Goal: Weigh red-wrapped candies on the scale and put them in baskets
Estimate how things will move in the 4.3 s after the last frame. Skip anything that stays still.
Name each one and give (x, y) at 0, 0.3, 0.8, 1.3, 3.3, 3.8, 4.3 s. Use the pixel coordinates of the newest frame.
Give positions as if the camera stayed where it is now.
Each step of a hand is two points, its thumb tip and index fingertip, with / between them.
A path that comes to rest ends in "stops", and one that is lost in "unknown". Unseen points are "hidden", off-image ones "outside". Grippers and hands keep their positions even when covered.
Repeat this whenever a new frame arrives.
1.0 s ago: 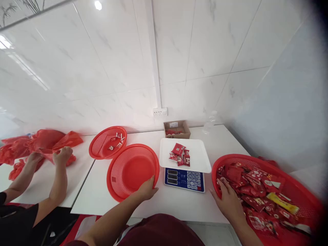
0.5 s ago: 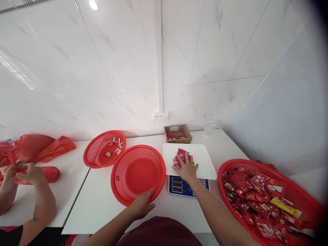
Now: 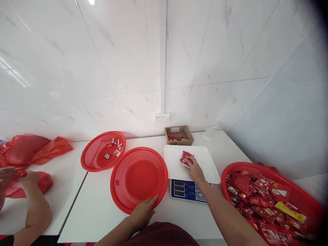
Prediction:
bunch of red-wrapped candies: (187, 159) (186, 157) (137, 181) stops
left hand: (153, 212)/(158, 195) (153, 211)/(158, 194) (153, 211)/(158, 194) (155, 203)/(158, 188) (162, 185)/(169, 178) (157, 200)/(164, 192) (155, 208)/(162, 198)
right hand: (186, 165)/(182, 159) (184, 159)/(183, 155) (167, 168)/(167, 158) (231, 199)/(234, 196) unknown

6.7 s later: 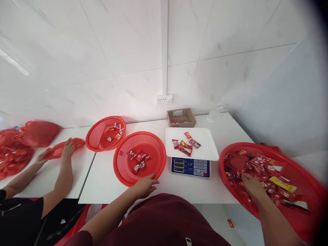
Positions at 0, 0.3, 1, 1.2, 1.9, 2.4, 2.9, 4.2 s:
dark red candy: hidden (222, 158) (200, 153) (200, 153) (203, 150) hidden hidden hidden
left hand: (156, 188)/(161, 183) (156, 188)/(160, 183) (167, 173)/(168, 161) (186, 158)/(181, 143) (209, 148)/(199, 138) (210, 145)/(198, 135) (203, 145)/(200, 138) (177, 169)/(176, 152)

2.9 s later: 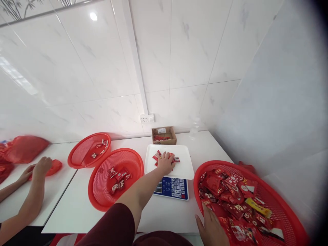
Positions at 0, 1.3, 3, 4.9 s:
left hand: (177, 163)/(175, 156) (150, 189)/(151, 170) (153, 170)/(157, 171) (153, 186)/(155, 181)
right hand: (197, 215)/(196, 204) (199, 212)/(203, 204) (201, 211)/(205, 205) (253, 205)/(248, 205)

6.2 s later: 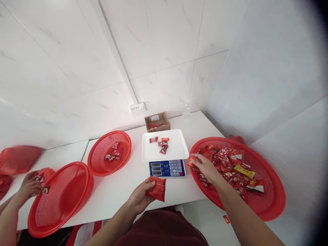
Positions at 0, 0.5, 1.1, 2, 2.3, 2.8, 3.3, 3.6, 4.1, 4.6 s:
large square red packet: (157, 189) (138, 186) (137, 184) (122, 184) (126, 181) (139, 181) (158, 175) (169, 174) (169, 176) (169, 177)
small orange-red candy: (192, 163) (154, 147) stops
left hand: (156, 182)/(158, 179) (137, 180)/(140, 177) (136, 177)/(139, 175) (121, 179)/(124, 177) (125, 174)/(128, 172) (138, 175)/(140, 173) (158, 170)/(159, 168) (169, 168)/(169, 167) (168, 170)/(168, 168) (168, 171)/(169, 170)
right hand: (191, 160)/(189, 156) (168, 153)/(169, 148) (204, 163)/(211, 154) (153, 150)/(154, 143) (157, 150)/(161, 142) (148, 153)/(148, 148) unknown

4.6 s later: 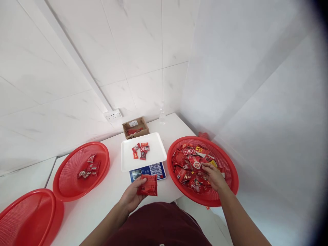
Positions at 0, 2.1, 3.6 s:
large square red packet: (148, 185) (133, 188) (146, 187)
left hand: (146, 179)/(148, 177) (132, 183)/(133, 181) (144, 181)/(145, 179)
right hand: (202, 166)/(203, 165) (200, 170)/(199, 167) (199, 159)/(199, 152)

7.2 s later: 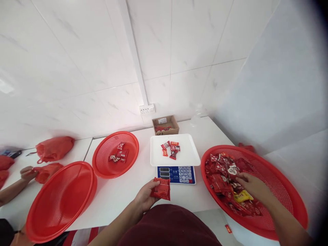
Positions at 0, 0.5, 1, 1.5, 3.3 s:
large square red packet: (161, 189) (149, 187) (142, 188) (133, 188) (144, 191)
red candy with white patch: hidden (219, 176) (179, 161) hidden (169, 156)
left hand: (159, 183)/(161, 181) (148, 181)/(149, 181) (142, 181)/(143, 181) (132, 183)/(133, 182) (143, 184)/(144, 183)

